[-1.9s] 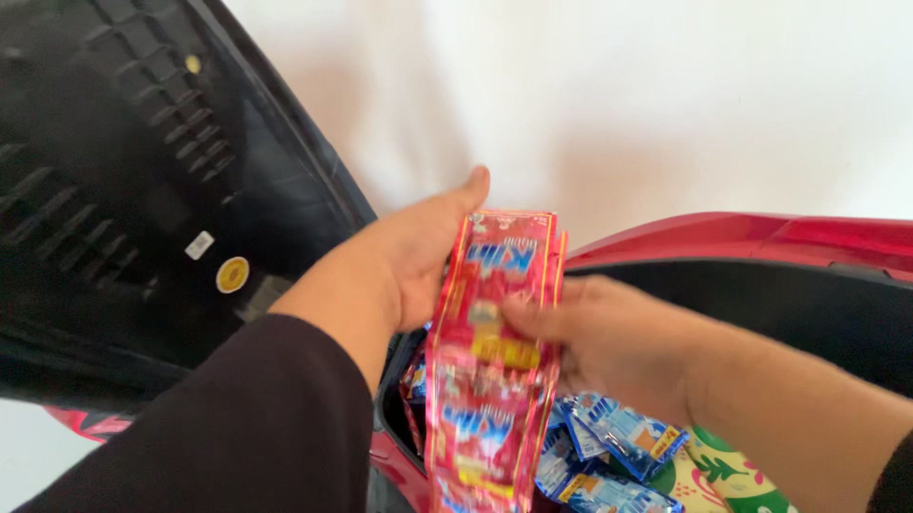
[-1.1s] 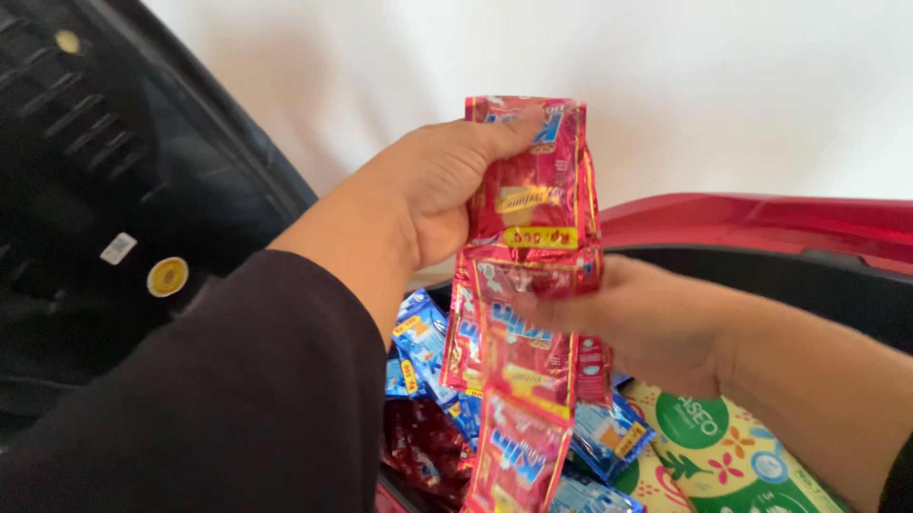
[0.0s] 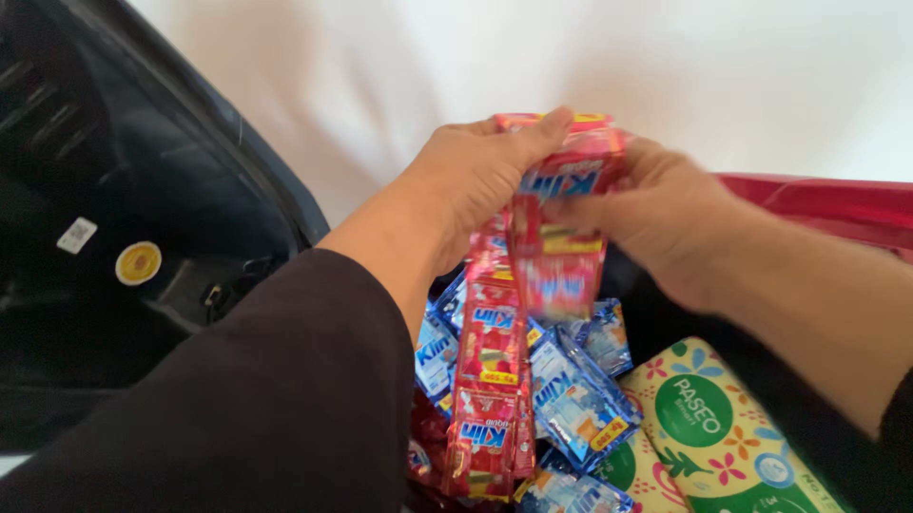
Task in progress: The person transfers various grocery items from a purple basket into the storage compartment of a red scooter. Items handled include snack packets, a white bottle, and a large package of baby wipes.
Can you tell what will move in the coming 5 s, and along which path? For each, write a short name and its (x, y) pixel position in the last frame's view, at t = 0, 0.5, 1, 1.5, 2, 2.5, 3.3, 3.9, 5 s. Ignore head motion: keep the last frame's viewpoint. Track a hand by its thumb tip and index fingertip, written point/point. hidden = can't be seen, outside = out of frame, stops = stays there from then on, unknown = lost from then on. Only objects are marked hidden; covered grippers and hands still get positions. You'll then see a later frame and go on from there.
red detergent sachet strip: (542, 235) (459, 260) (437, 329) (457, 342) outside stops
red detergent sachet strip: hidden hidden hidden hidden hidden outside outside outside (179, 408)
left hand: (563, 115)/(553, 147) (492, 292)/(500, 279) (475, 322)/(466, 312) (487, 379)/(491, 350) (415, 384)/(406, 372) outside outside outside (278, 442)/(268, 418)
right hand: (548, 212)/(540, 179) (527, 202)/(526, 189) (487, 314)/(528, 277) (487, 366)/(508, 316) (414, 372)/(407, 346) outside outside outside (233, 198)/(247, 204)

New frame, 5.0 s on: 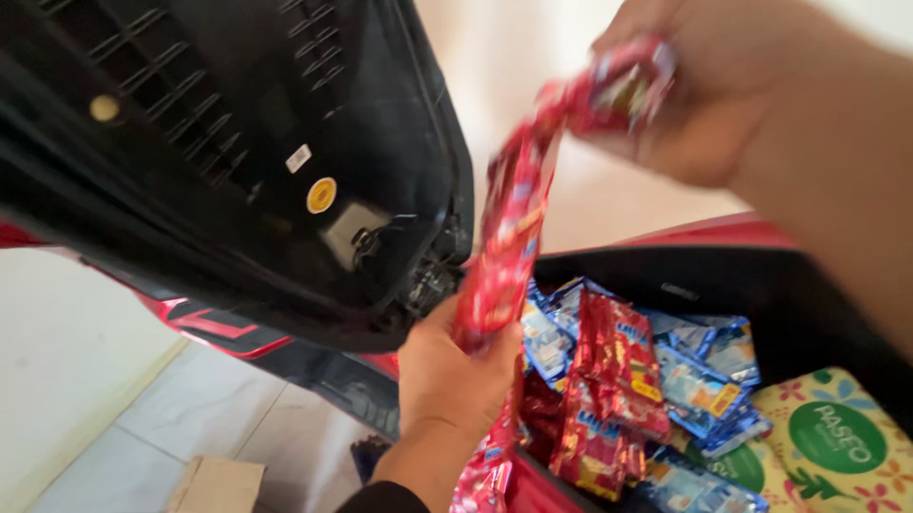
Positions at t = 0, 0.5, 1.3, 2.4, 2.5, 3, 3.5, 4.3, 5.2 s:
red detergent sachet strip: (511, 235) (581, 210) (682, 286) (773, 243) (765, 262) (787, 188) (683, 261) (708, 271) (711, 360)
left hand: (522, 318)/(490, 295) (551, 246)/(531, 252) (688, 66)/(706, 118) (851, 52)/(797, 111) (842, 95)/(810, 165) outside (604, 197)/(608, 212) (653, 197)/(602, 156) (857, 372)/(807, 357)
right hand: (607, 24)/(627, 34) (841, 13)/(778, 80) (697, 264)/(645, 282) (791, 169)/(737, 169) (834, 118)/(769, 125) (737, 231)/(702, 205) (721, 254)/(710, 250) (799, 322)/(787, 286) (886, 375)/(857, 386)

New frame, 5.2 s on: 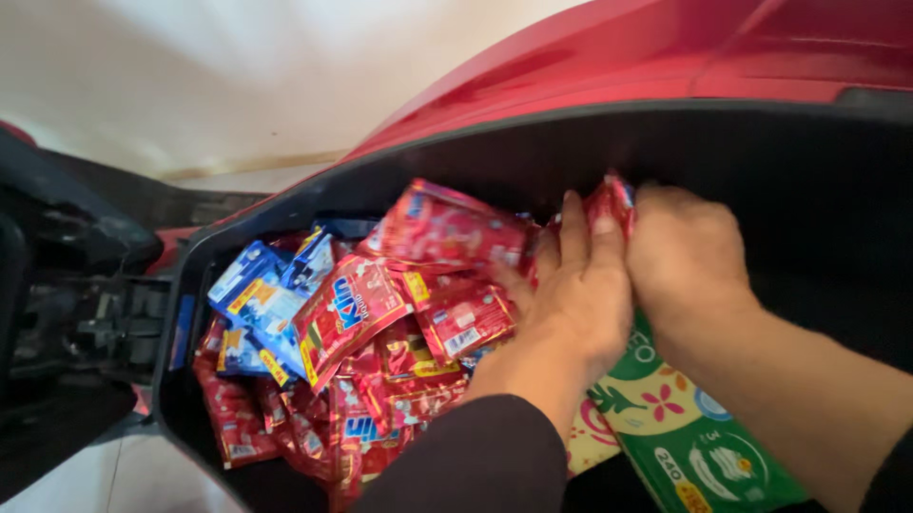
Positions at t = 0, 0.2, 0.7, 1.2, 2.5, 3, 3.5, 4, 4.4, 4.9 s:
red detergent sachet strip: (464, 264) (476, 256) (488, 246) (382, 224) stops
white bottle with pink cap: hidden hidden hidden hidden outside outside outside outside hidden (481, 502)
left hand: (612, 206)/(571, 186) (617, 231)/(572, 193) (517, 292)/(462, 230) (331, 308)/(322, 274) outside outside outside outside outside (428, 233)/(426, 232)
right hand: (644, 189)/(624, 203) (654, 186)/(662, 199) (555, 327)/(549, 256) (341, 381)/(307, 284) outside outside outside outside outside (495, 464)/(457, 218)

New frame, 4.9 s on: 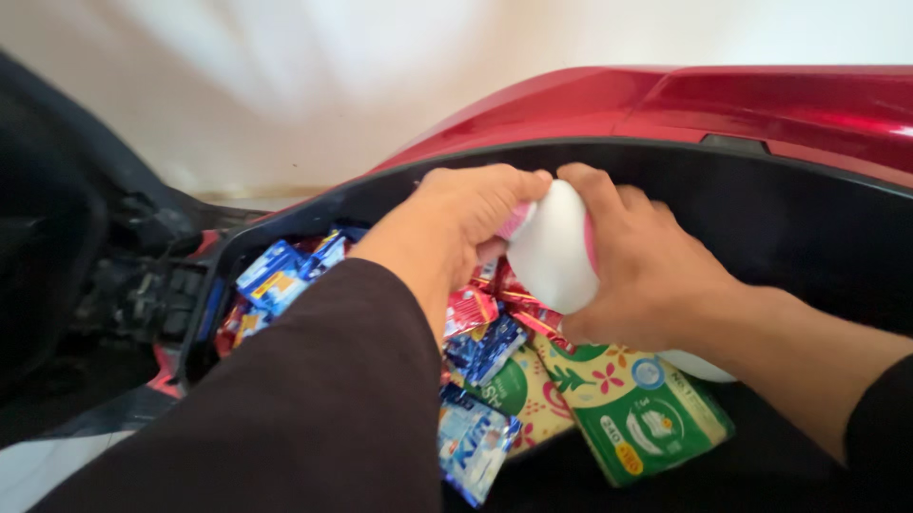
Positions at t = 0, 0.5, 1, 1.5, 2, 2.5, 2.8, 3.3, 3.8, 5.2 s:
white bottle with pink cap: (592, 271) (654, 305) (451, 221) stops
small orange packet: outside outside outside outside outside outside outside outside outside (234, 304)
left hand: (546, 181)/(536, 192) (546, 223)/(547, 227) (413, 175)/(416, 184) (203, 355)/(216, 369) (264, 492)/(267, 496) outside outside/(337, 509) outside/(335, 512) outside (233, 266)/(210, 283)
right hand: (569, 341)/(565, 176) (559, 360)/(578, 204) (411, 267)/(395, 143) (219, 397)/(205, 357) (261, 496)/(260, 477) outside/(282, 502) outside/(287, 511) outside outside/(316, 501) (255, 338)/(273, 287)

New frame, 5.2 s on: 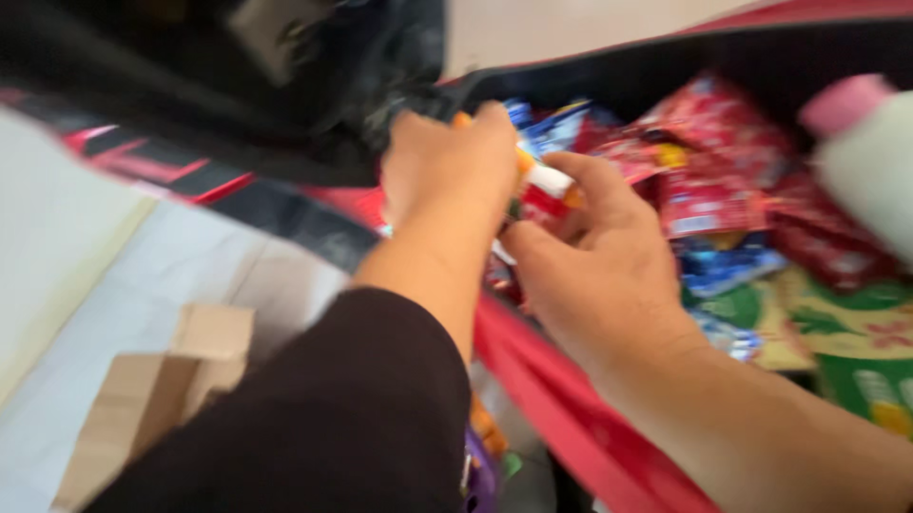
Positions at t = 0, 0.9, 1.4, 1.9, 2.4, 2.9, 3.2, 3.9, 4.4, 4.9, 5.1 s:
small orange packet: (525, 174) (800, 256) stops
pink and purple baby wipes pack: (383, 371) (383, 371) (383, 371) (377, 385) (389, 393) (389, 391) (384, 351) (689, 302) (855, 414) (882, 397) (882, 397)
left hand: (489, 118)/(429, 133) (579, 195)/(557, 196) (357, 346)/(347, 344) (357, 418)/(329, 400) (354, 422)/(341, 404) (357, 383)/(341, 374) (308, 304)/(306, 310) (586, 157)/(577, 180) (774, 332)/(739, 331) (636, 285)/(616, 292) (496, 307)/(497, 315)
right hand: (512, 233)/(538, 167) (622, 211)/(615, 193) (391, 340)/(383, 323) (377, 413)/(369, 379) (396, 407)/(385, 381) (386, 399)/(386, 376) (369, 342)/(386, 324) (728, 182)/(722, 213) (905, 323)/(912, 331) (662, 272)/(655, 258) (506, 292)/(498, 290)

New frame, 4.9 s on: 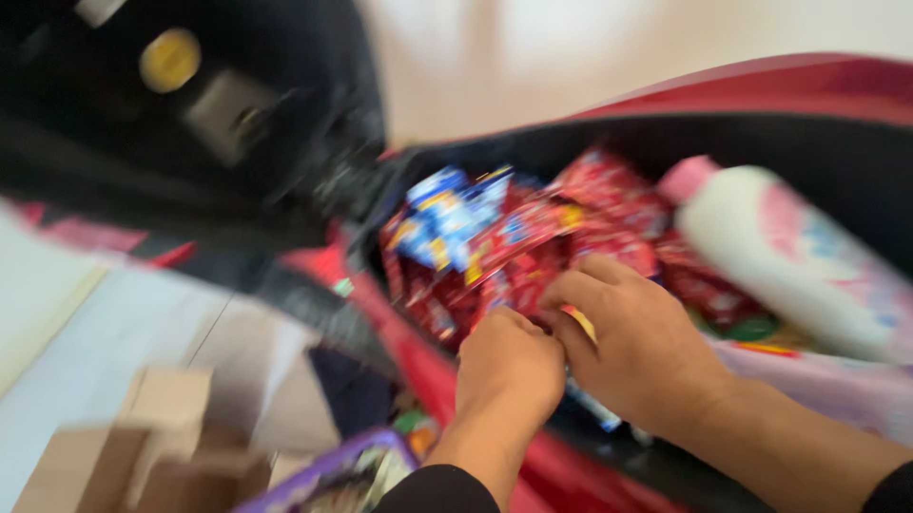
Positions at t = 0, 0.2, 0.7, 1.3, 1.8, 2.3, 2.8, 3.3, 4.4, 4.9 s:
bunch of gold sachets: (393, 475) (393, 475) (393, 475) (365, 467) (365, 461) (310, 419) (472, 297) (627, 315) hidden hidden
left hand: (543, 330)/(530, 335) (419, 357)/(423, 363) (328, 444)/(309, 447) (371, 472)/(336, 479) (362, 458)/(359, 461) (299, 410)/(302, 409) (445, 267)/(460, 270) (634, 322)/(601, 299) (359, 481)/(337, 489) (404, 481)/(386, 489)
right hand: (557, 321)/(551, 307) (418, 347)/(412, 345) (323, 442)/(315, 427) (365, 471)/(361, 449) (376, 471)/(363, 454) (322, 442)/(310, 406) (482, 343)/(472, 295) (661, 354)/(656, 287) (357, 496)/(350, 464) outside/(401, 492)

